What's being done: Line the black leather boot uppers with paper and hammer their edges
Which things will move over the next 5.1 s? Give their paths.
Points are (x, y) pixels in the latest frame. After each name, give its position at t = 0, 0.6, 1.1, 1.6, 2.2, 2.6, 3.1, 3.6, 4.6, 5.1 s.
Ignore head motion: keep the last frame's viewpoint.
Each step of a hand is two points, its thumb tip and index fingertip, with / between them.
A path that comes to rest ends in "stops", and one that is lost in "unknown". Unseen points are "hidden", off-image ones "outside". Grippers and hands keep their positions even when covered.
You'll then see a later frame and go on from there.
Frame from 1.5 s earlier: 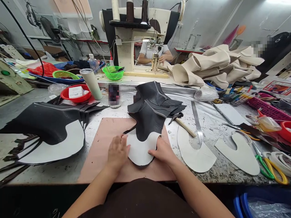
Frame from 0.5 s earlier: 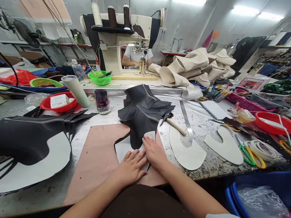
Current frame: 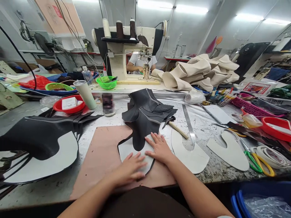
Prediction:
black leather boot upper: (142, 128) (142, 128) (143, 136) (145, 136) (143, 134) (141, 135) (140, 135) (138, 135) (106, 124) (49, 142)
white U-shaped paper lining: (137, 156) (137, 156) (140, 168) (142, 172) (141, 172) (139, 173) (138, 173) (137, 172) (105, 171) (52, 169)
wooden-handled hammer: (176, 128) (177, 124) (183, 123) (134, 141) (131, 139) (128, 146) (126, 147) (122, 149) hidden hidden
left hand: (143, 170)/(146, 159) (135, 163)/(134, 145) (123, 156)/(126, 150) (121, 155)/(123, 153) (121, 155)/(121, 156) (119, 156)/(120, 158) (119, 159)/(118, 161) (117, 159)/(114, 162) (110, 120)/(110, 117) (72, 123)/(67, 112)
right hand: (145, 152)/(145, 138) (188, 130)/(185, 129) (179, 123)/(179, 124) (133, 145)/(131, 141) (129, 143)/(128, 142) (130, 149)/(128, 147) (128, 151)/(126, 146) (124, 153)/(121, 148) unknown

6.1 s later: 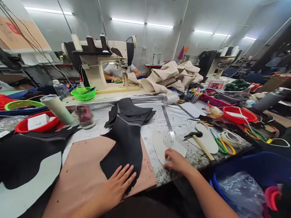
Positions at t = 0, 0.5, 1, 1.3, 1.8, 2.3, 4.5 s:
white U-shaped paper lining: (169, 148) (170, 147) (210, 118) (200, 135) (181, 157) (181, 163) (146, 161)
left hand: (128, 190)/(137, 174) (170, 183)/(167, 164) (171, 175)/(167, 163) (177, 151)/(176, 154) (177, 169)/(168, 168) (172, 177)/(169, 177) (136, 160)/(145, 142)
right hand: (166, 164)/(165, 161) (168, 151)/(166, 151) (214, 107)/(210, 105) (190, 147)/(181, 141) (180, 174)/(174, 169) (175, 176)/(171, 175) (199, 207)/(202, 212)

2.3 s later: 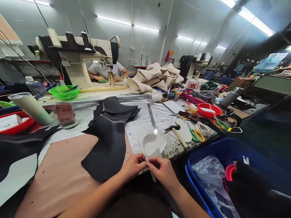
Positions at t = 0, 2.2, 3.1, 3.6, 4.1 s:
white U-shaped paper lining: (151, 148) (129, 151) (110, 148) (112, 172) (113, 172)
left hand: (147, 164)/(145, 164) (116, 152)/(125, 137) (93, 147)/(96, 141) (95, 170)/(97, 169) (91, 170)/(87, 167)
right hand: (149, 163)/(147, 162) (173, 188)/(175, 191) (110, 144)/(109, 137) (115, 166)/(112, 158) (114, 169)/(114, 153)

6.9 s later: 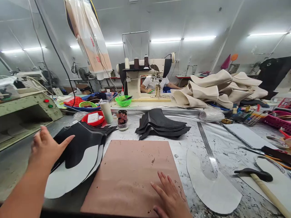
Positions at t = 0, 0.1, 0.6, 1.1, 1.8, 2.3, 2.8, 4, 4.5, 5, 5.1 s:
wooden-handled hammer: (266, 191) (266, 191) (266, 191) (266, 191) (266, 191) (269, 176) (287, 190) stops
black leather boot upper: (87, 140) (77, 140) stops
white U-shaped paper lining: (96, 163) (87, 159) stops
black leather boot upper: (160, 120) (160, 120) (159, 121) (154, 122) (152, 131) (153, 124) hidden (146, 149) (144, 151) stops
white U-shaped paper lining: (277, 187) (277, 187) (277, 187) (277, 187) (277, 187) (277, 187) (281, 173) (204, 169) outside (220, 178) (220, 180)
right hand: (157, 200)/(152, 181) (161, 180)/(158, 164) (185, 128)/(174, 123) (166, 138)/(160, 138) (195, 170)/(191, 165) (283, 193)/(282, 193) outside (210, 174)/(200, 169) outside (208, 188)/(205, 186) (203, 191)/(205, 188)

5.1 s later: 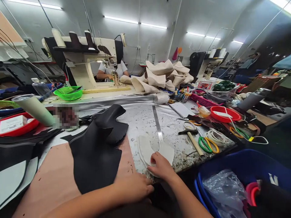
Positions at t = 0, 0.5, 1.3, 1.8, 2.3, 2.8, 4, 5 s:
white U-shaped paper lining: (158, 153) (158, 154) (202, 123) (91, 173) (89, 187) (89, 185) (92, 188) (88, 185)
left hand: (149, 203)/(150, 193) (146, 194)/(150, 185) (160, 186)/(155, 165) (83, 170)/(90, 161) (83, 180)/(83, 182) (110, 212)/(112, 179) (95, 177)/(92, 156) (105, 179)/(106, 168)
right hand: (150, 167)/(151, 164) (152, 175)/(153, 165) (192, 122)/(194, 123) (108, 166)/(108, 161) (108, 180)/(109, 170) (116, 162)/(115, 154) (108, 161)/(105, 162) (108, 169)/(106, 167)

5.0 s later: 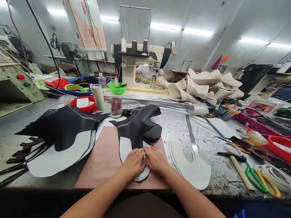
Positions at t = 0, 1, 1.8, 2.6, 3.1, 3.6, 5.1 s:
black leather boot upper: (134, 128) (134, 128) (134, 128) (134, 128) (135, 131) (158, 109) (197, 124)
white U-shaped paper lining: (135, 160) (136, 162) (136, 161) (134, 166) (134, 168) (167, 144) (208, 146)
black leather boot upper: (153, 132) (153, 132) (153, 132) (153, 132) (153, 132) (153, 132) (139, 145)
left hand: (143, 162)/(144, 154) (144, 166)/(143, 160) (144, 165)/(146, 154) (116, 141)/(117, 144) unknown
right hand: (146, 156)/(143, 153) (145, 148)/(143, 149) (150, 167)/(146, 169) (133, 172)/(141, 148) (135, 153)/(138, 142) (166, 127)/(162, 118) (184, 176)/(184, 173)

